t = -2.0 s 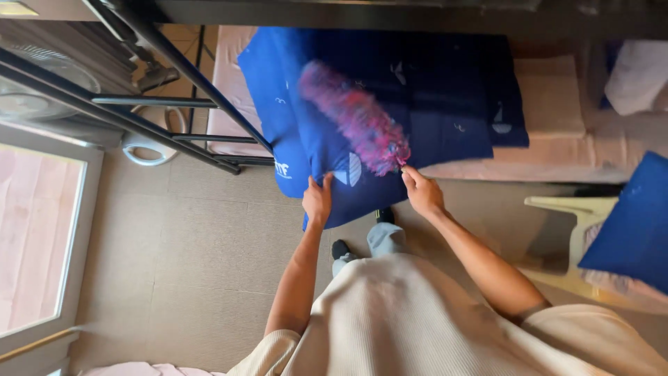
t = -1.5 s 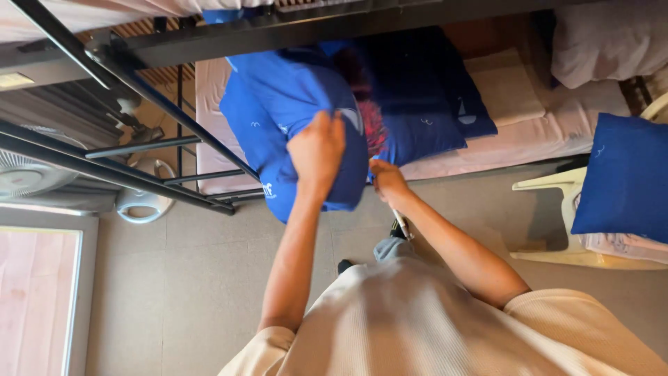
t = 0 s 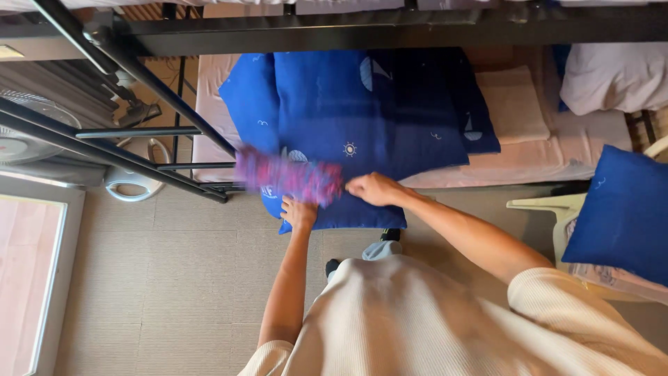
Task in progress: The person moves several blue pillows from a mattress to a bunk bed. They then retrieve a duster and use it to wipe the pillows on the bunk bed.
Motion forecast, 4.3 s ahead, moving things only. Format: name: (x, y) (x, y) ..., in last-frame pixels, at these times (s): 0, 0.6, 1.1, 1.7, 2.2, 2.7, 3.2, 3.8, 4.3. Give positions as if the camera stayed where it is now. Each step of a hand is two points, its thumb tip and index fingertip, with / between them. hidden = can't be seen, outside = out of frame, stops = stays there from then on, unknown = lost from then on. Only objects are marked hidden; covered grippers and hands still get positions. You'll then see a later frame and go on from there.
pink and purple feather duster: (299, 179) (289, 98) (368, 79) (435, 100) (328, 105) (332, 114) (332, 161) (351, 168) (366, 165)
blue pillow with sailboat and sun print: (336, 131) (336, 133) (336, 133) (336, 133) (326, 140) (317, 147) (317, 147) (340, 137) (322, 128)
left hand: (326, 190)/(285, 183) (329, 193)/(288, 186) (327, 194)/(286, 187) (325, 189)/(288, 186) (278, 220)/(282, 219) (275, 248)/(280, 241) (274, 234)/(269, 232) (314, 190)/(288, 190) (287, 176)/(287, 182)
right hand: (351, 181)/(348, 183) (341, 112)/(339, 116) (400, 117)/(394, 119) (423, 139)/(418, 142) (368, 161)/(364, 161) (366, 162)/(363, 161) (377, 223)/(373, 214) (371, 251)/(370, 240) (357, 252)/(355, 248)

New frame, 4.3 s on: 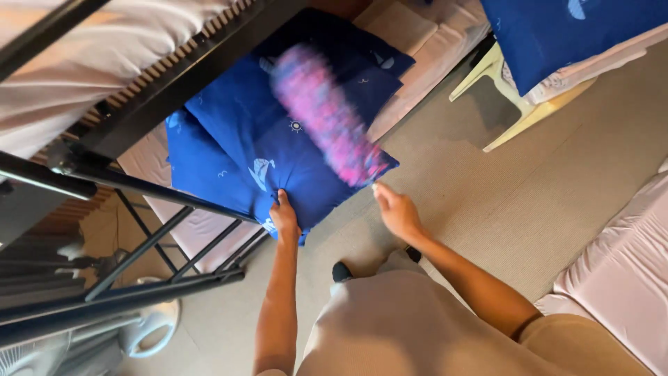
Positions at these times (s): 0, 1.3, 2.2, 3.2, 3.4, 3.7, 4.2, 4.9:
pink and purple feather duster: (334, 125) (372, 130) (546, 103) outside outside outside outside outside
blue pillow with sailboat and sun print: (280, 125) (291, 138) (450, 139) (590, 71) (608, 25) outside (581, 6) (570, 1)
left hand: (281, 189)/(284, 196) (278, 170)/(254, 186) (429, 118)/(425, 118) (591, 19)/(596, 16) outside outside outside outside
right hand: (382, 193)/(377, 193) (393, 175)/(388, 176) (539, 173)/(524, 174) outside outside outside outside outside/(628, 5)

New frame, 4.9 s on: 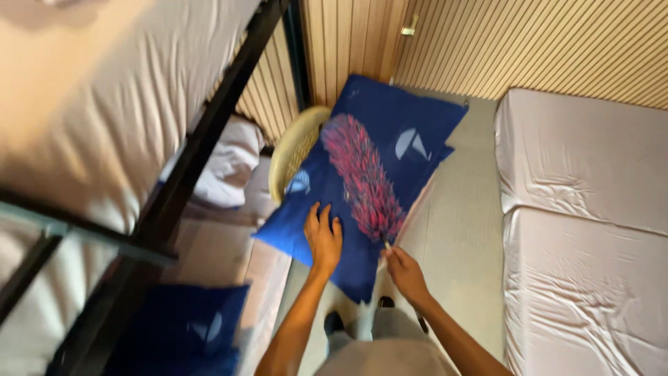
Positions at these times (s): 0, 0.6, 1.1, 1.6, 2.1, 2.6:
pink and purple feather duster: (365, 186) (280, 318) outside outside outside outside
left hand: (337, 220)/(330, 207) outside outside outside outside outside
right hand: (388, 253)/(381, 257) (347, 354)/(344, 356) outside outside outside outside

